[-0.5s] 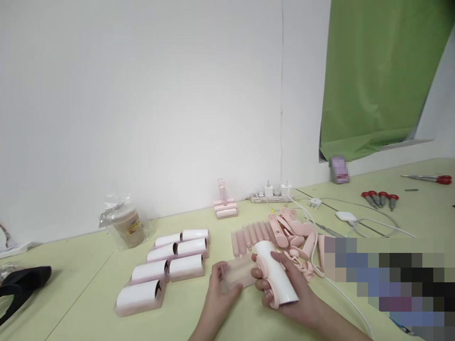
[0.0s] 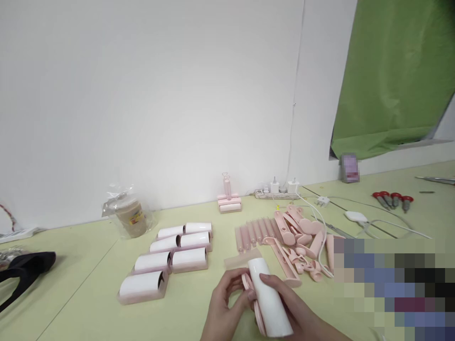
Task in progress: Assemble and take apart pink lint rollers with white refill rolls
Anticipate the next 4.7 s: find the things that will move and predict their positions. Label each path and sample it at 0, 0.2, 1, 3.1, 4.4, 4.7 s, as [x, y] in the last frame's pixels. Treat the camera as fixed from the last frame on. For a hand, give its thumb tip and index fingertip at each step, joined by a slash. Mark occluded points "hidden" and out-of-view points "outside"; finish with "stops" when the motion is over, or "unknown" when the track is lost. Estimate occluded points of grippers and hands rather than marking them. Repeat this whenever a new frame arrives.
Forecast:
white refill roll: [269, 297] [269, 313] [263, 317] [240, 248] [267, 336] outside
pink roller frame: [282, 260] [282, 260] [282, 260] [279, 282] outside outside
round pink roll end cap: [259, 317] hidden hidden [240, 272] hidden hidden
round pink roll end cap: [248, 285] [233, 266] hidden hidden hidden hidden
left hand: [250, 288]/[247, 271] [233, 271]/[236, 254] [241, 279]/[245, 263] [233, 227]/[240, 230] unknown
right hand: [256, 273]/[253, 284] [252, 292]/[249, 316] [250, 278]/[246, 317] [255, 232]/[256, 244] outside outside

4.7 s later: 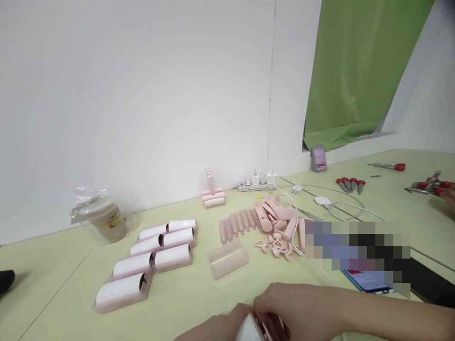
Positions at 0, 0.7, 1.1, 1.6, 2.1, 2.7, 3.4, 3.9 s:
white refill roll: [249, 331] [246, 248] [230, 294] [239, 295] stops
translucent roller cover: [228, 260] [224, 263] [233, 301] [238, 301] stops
pink roller frame: [265, 331] [258, 242] [228, 279] [237, 280] stops
translucent pink handle tube: [223, 231] [223, 231] [223, 231] [223, 231] [227, 241] [236, 258] [231, 262] [234, 262]
right hand: outside [252, 240]/[249, 226] [225, 292]/[215, 277] [264, 220]/[257, 221] [211, 229]/[212, 223] [240, 252]/[235, 250] [239, 273]/[227, 266] [256, 246]/[249, 234]

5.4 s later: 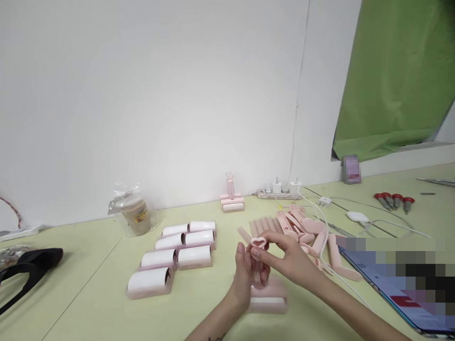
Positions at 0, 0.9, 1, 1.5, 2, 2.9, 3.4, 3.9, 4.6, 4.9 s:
white refill roll: [268, 302] [268, 302] [267, 298] [266, 301] [265, 306] [207, 203] [212, 203] stops
translucent roller cover: [268, 309] [268, 307] [267, 303] [265, 307] [266, 316] [208, 205] stops
pink roller frame: [270, 289] [270, 291] [268, 288] [268, 290] [269, 295] [207, 198] [211, 198] stops
translucent pink handle tube: [257, 269] hidden hidden hidden [258, 274] [203, 187] [209, 188] stops
pink heart-shaped handle cap: [258, 243] [256, 244] [255, 242] [255, 247] [257, 248] [202, 176] [208, 177] stops
white refill roll: [194, 255] [194, 255] [194, 255] [194, 255] [194, 255] [194, 255] [194, 255] [199, 272] [276, 251] [287, 247]
translucent roller cover: [195, 265] [195, 265] [195, 265] [195, 265] [195, 265] [195, 265] [195, 265] [199, 283] [257, 233] [246, 258]
round pink roll end cap: hidden hidden hidden hidden hidden hidden hidden hidden [268, 237] [279, 237]
left hand: [240, 240]/[269, 254] [262, 244]/[260, 258] [260, 243]/[259, 257] [258, 248]/[258, 266] [243, 237]/[260, 272] [206, 198]/[204, 196] [213, 204]/[203, 188] [202, 303]/[192, 260] [252, 219]/[246, 210] [238, 260]/[223, 239]
right hand: [253, 247]/[257, 252] [251, 253]/[240, 258] [251, 253]/[239, 258] [250, 253]/[236, 258] [252, 256]/[246, 255] unknown

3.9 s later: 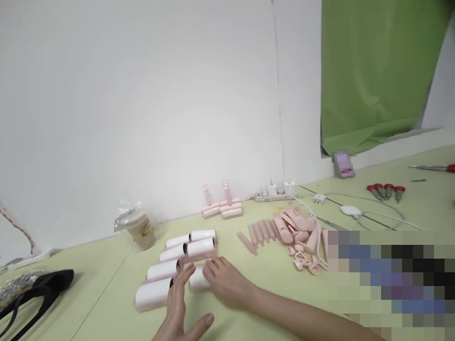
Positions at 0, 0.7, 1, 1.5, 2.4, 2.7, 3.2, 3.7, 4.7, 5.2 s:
white refill roll: [200, 278] [271, 250] [279, 245] [267, 270] [242, 243] [250, 252] [262, 272] [252, 247] [206, 238] [224, 235]
translucent roller cover: [200, 288] [248, 235] [240, 259] [233, 260] stops
pink roller frame: hidden hidden hidden hidden hidden hidden hidden hidden [269, 214] [234, 229]
round pink roll end cap: hidden [262, 237] [270, 236] [250, 252] hidden hidden hidden hidden hidden hidden
round pink roll end cap: hidden hidden [270, 251] [256, 275] [267, 254] [268, 255] [267, 277] hidden [208, 254] [232, 251]
left hand: [202, 304]/[192, 266] [243, 222]/[239, 214] [235, 262]/[221, 244] [250, 254]/[249, 238] [232, 227]/[234, 223] [238, 235]/[243, 238] [255, 251]/[264, 255] [248, 235]/[254, 248] [203, 221]/[208, 225] [215, 218]/[228, 222]
right hand: [210, 283]/[200, 268] [267, 238]/[261, 244] [272, 235]/[265, 238] [258, 256]/[252, 261] [267, 242]/[259, 244] [266, 252]/[263, 253] [262, 270]/[254, 266] [243, 276]/[237, 274] [272, 216]/[274, 220] [232, 221]/[228, 233]

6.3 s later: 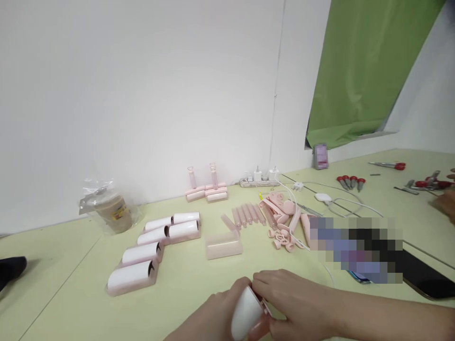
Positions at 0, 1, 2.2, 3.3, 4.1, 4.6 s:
white refill roll: [246, 314] [241, 245] [244, 275] stops
translucent roller cover: [223, 246] [239, 264] [242, 278] [241, 278] [240, 276] [244, 283]
pink roller frame: [262, 319] [242, 228] [242, 263] stops
translucent pink handle tube: [230, 224] [230, 224] [230, 224] [241, 245] stops
left hand: [261, 337]/[263, 301] [224, 268]/[213, 241] [231, 278]/[227, 252] [231, 280]/[225, 251] [231, 280]/[227, 254] [231, 284]/[218, 246]
right hand: [272, 322]/[262, 313] [241, 233]/[235, 223] [273, 246]/[272, 245] [244, 245]/[235, 240] [242, 254]/[234, 256] [271, 244]/[259, 235]

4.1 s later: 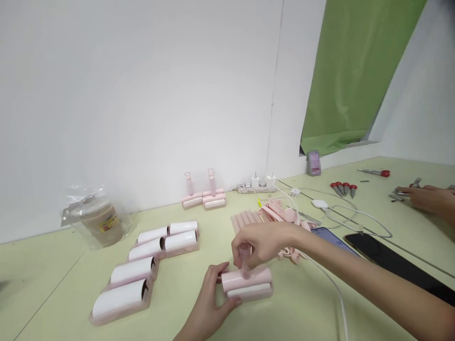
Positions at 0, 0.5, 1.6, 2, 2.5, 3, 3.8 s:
white refill roll: [250, 290] [248, 289] [255, 295] [254, 294] [256, 292] [258, 291] [259, 299]
translucent roller cover: [250, 296] [248, 296] [255, 302] [254, 300] [255, 300] [258, 298] [259, 307]
pink roller frame: [247, 278] [245, 276] [259, 280] [258, 281] [260, 280] [258, 281] [259, 287]
left hand: [236, 297]/[230, 267] [235, 303]/[220, 258] [259, 256]/[257, 262] [260, 253]/[258, 263] [262, 250]/[251, 267] [261, 247]/[253, 261] [240, 236]/[252, 256]
right hand: [250, 269]/[241, 272] [276, 256]/[263, 245] [258, 248]/[252, 248] [242, 244]/[241, 245] [239, 242]/[240, 248] [240, 239]/[241, 244] [242, 240]/[229, 249]

